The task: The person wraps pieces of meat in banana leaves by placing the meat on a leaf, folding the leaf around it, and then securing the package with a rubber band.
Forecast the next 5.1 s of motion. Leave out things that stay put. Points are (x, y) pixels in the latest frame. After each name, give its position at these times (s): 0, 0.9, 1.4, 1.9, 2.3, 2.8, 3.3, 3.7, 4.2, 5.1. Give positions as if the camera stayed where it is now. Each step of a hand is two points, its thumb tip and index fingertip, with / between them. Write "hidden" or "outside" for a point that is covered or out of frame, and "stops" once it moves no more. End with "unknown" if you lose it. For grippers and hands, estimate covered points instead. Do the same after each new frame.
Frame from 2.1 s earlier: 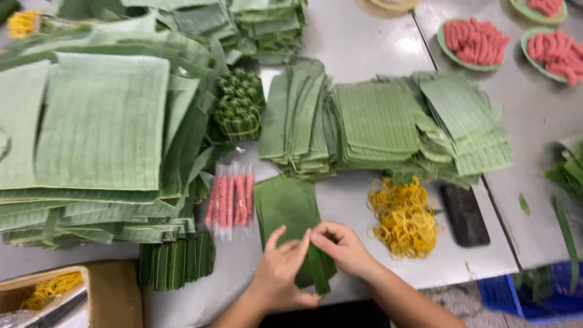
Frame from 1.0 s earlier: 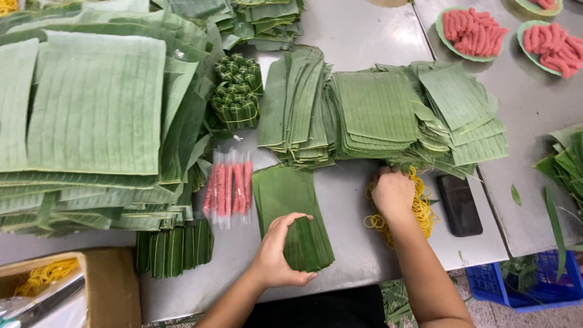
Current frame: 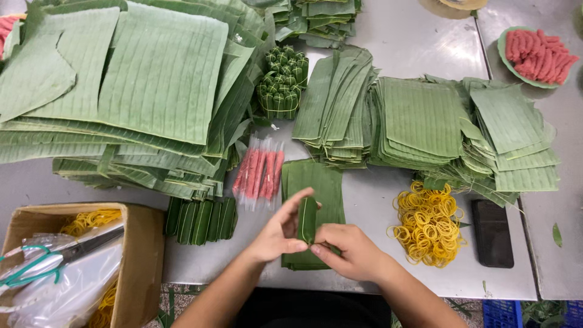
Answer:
banana leaf parcel: (307, 220) (313, 222) (232, 236) (230, 222) stops
narrow banana leaf strip: (313, 98) (313, 98) (313, 98) (316, 105) (314, 202) (315, 241) (314, 256) (327, 206) (306, 214) (309, 207)
plastic-wrapped pink meat stick: hidden hidden hidden hidden hidden hidden hidden (263, 169) (283, 199) (308, 224)
left hand: (302, 247)/(308, 195) (324, 253)/(310, 192) (234, 266)/(227, 212) (245, 228)/(239, 207) (308, 229)/(320, 222) (308, 218)/(317, 219) (325, 249)/(328, 240) (284, 185)/(270, 175) (292, 208)/(295, 189) (303, 233)/(297, 226)
right hand: (312, 250)/(315, 246) (320, 240)/(308, 215) (302, 167)/(301, 158) (317, 147)/(314, 141) (336, 210)/(325, 202) (340, 230)/(332, 211) (321, 230)/(333, 229) (329, 218)/(328, 209) (305, 232)/(305, 201) (317, 232)/(321, 226)

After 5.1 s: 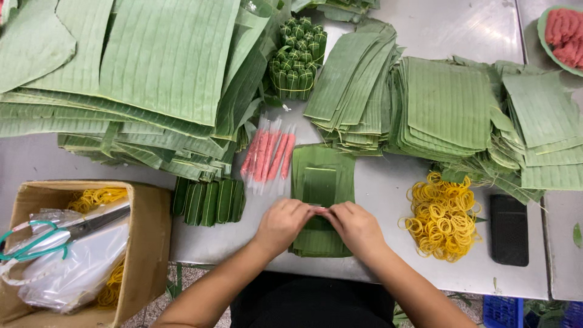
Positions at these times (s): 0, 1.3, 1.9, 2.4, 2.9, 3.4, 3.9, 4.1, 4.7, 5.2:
narrow banana leaf strip: (320, 191) (319, 172) (315, 215) hidden hidden hidden hidden hidden hidden hidden
banana leaf wrapper: (322, 232) (322, 232) (327, 197) (328, 205) (330, 205) (328, 187) (329, 166) (329, 163) (353, 203) (382, 224)
left hand: (312, 219)/(306, 211) (313, 180)/(311, 173) (298, 247)/(299, 241) (318, 205)/(314, 197) (321, 209)/(319, 198) (320, 188)/(316, 180) (321, 177)/(319, 165) (315, 178)/(318, 158) (335, 200)/(340, 185) (332, 233)/(341, 171)
right hand: (326, 219)/(331, 212) (330, 188)/(323, 173) (326, 236)/(323, 213) (330, 210)/(336, 199) (328, 211)/(329, 199) (328, 194)/(329, 180) (336, 187)/(328, 169) (326, 177)/(327, 158) (343, 211)/(346, 181) (344, 227)/(344, 187)

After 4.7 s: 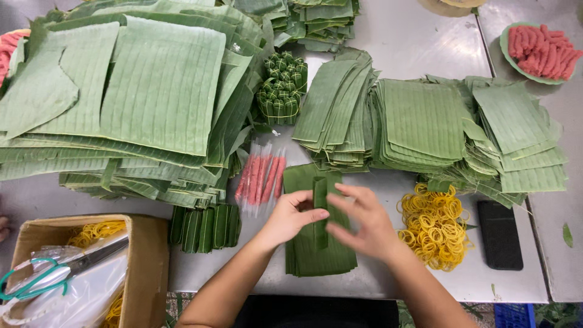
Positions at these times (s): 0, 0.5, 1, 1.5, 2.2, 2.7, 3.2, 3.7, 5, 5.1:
banana leaf wrapper: (320, 212) (333, 218) (328, 228) (335, 253) (347, 233) (351, 243) (338, 235) (308, 214) (318, 242) (302, 253)
yellow rubber band: hidden hidden hidden hidden hidden (401, 233) (360, 222) (314, 223) (328, 247) (318, 254)
left hand: (324, 215)/(327, 200) (321, 247)/(325, 186) (324, 224)/(336, 204) (339, 239)/(346, 261) (335, 250)/(350, 215) (355, 273)/(348, 216) (336, 268)/(341, 210) (316, 243)/(303, 188) (320, 270)/(323, 206) (300, 285)/(317, 219)
right hand: (331, 225)/(331, 195) (332, 240)/(329, 201) (325, 236)/(321, 211) (330, 244)/(331, 235) (355, 227)/(347, 222) (401, 211)/(402, 208) (378, 226)/(374, 215) (328, 256)/(331, 254) (329, 234)/(320, 215) (326, 228)/(315, 228)

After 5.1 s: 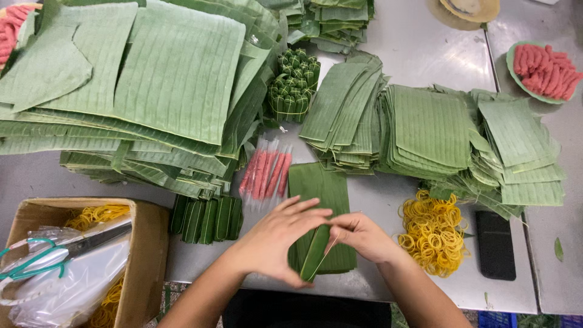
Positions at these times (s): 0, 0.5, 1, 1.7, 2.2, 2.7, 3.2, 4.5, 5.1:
banana leaf wrapper: (315, 251) (178, 213) (173, 225) stops
narrow banana leaf strip: (328, 100) (328, 104) (331, 103) (333, 230) (330, 256) (362, 193) (316, 217) (318, 218) (317, 205)
plastic-wrapped pink meat stick: hidden hidden hidden hidden hidden (272, 171) (272, 167) (321, 230) (322, 213)
left hand: (306, 285)/(327, 219) (203, 244)/(190, 200) (268, 221)/(275, 204) (323, 219)/(332, 217) (340, 244)/(332, 240) (309, 282)/(329, 254) (279, 176)/(277, 159) (304, 229)/(294, 238) (314, 217)/(314, 211)
right hand: (331, 230)/(318, 229) (302, 140)/(309, 125) (317, 135)/(323, 134) (352, 209)/(345, 196) (334, 236)/(344, 225) (382, 202)/(378, 189) (308, 247)/(302, 227) (335, 232)/(344, 239) (327, 223)/(326, 214)

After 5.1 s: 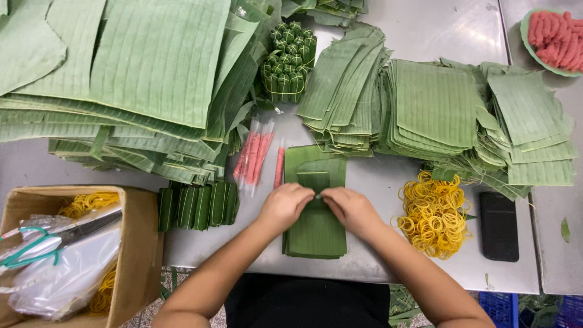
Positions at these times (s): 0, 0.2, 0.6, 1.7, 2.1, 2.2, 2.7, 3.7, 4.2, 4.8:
narrow banana leaf strip: (314, 188) (314, 187) (313, 180) (320, 209) hidden hidden hidden hidden hidden hidden
banana leaf wrapper: (315, 220) (315, 220) (315, 220) (314, 208) (315, 210) (314, 210) (313, 199) (310, 179) (312, 197) (312, 202)
left hand: (311, 199)/(312, 194) (315, 209)/(315, 204) (312, 193)/(314, 181) (314, 213)/(313, 207) (316, 212)/(317, 199) (314, 222)/(320, 211) (314, 207)/(311, 199) (315, 185)/(308, 164) (318, 200)/(311, 181) (321, 190)/(321, 173)
right hand: (325, 206)/(323, 197) (323, 211)/(322, 197) (329, 199)/(320, 187) (330, 224)/(324, 205) (323, 225)/(322, 206) (324, 225)/(323, 207) (323, 207)/(321, 192) (330, 187)/(328, 165) (354, 191)/(340, 189) (412, 225)/(423, 193)

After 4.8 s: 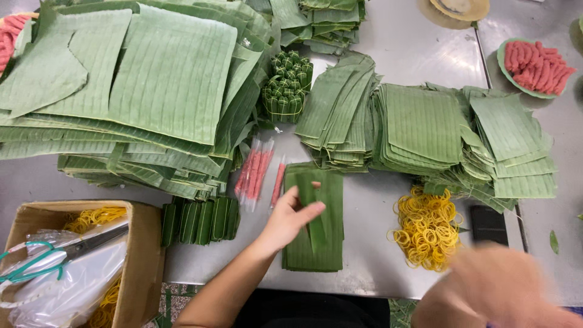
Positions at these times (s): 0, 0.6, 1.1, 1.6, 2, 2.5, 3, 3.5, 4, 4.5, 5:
banana leaf wrapper: (311, 213) (335, 234) (326, 242) (343, 268) (336, 238) (345, 254) (341, 242) (330, 239) (333, 226) (302, 205) (293, 209)
yellow rubber band: hidden hidden hidden hidden hidden hidden hidden (453, 227) (342, 225) (308, 227) (309, 229)
left hand: (319, 205)/(319, 189) (324, 274)/(328, 196) (330, 251)/(331, 211) (318, 235)/(328, 273) (333, 267)/(326, 207) (330, 247)/(345, 231) (350, 268)/(333, 213) (333, 264)/(326, 209) (323, 254)/(336, 206) (314, 236)/(297, 181) (305, 230)/(280, 185)
right hand: (404, 234)/(413, 204) (341, 264)/(337, 221) (327, 261)/(327, 232) (331, 257)/(330, 242) (352, 227)/(345, 212) (353, 238)/(348, 234) (435, 220)/(447, 219) (455, 223)/(458, 222) (345, 233)/(342, 230) (322, 254)/(325, 254) (359, 257)/(332, 254)

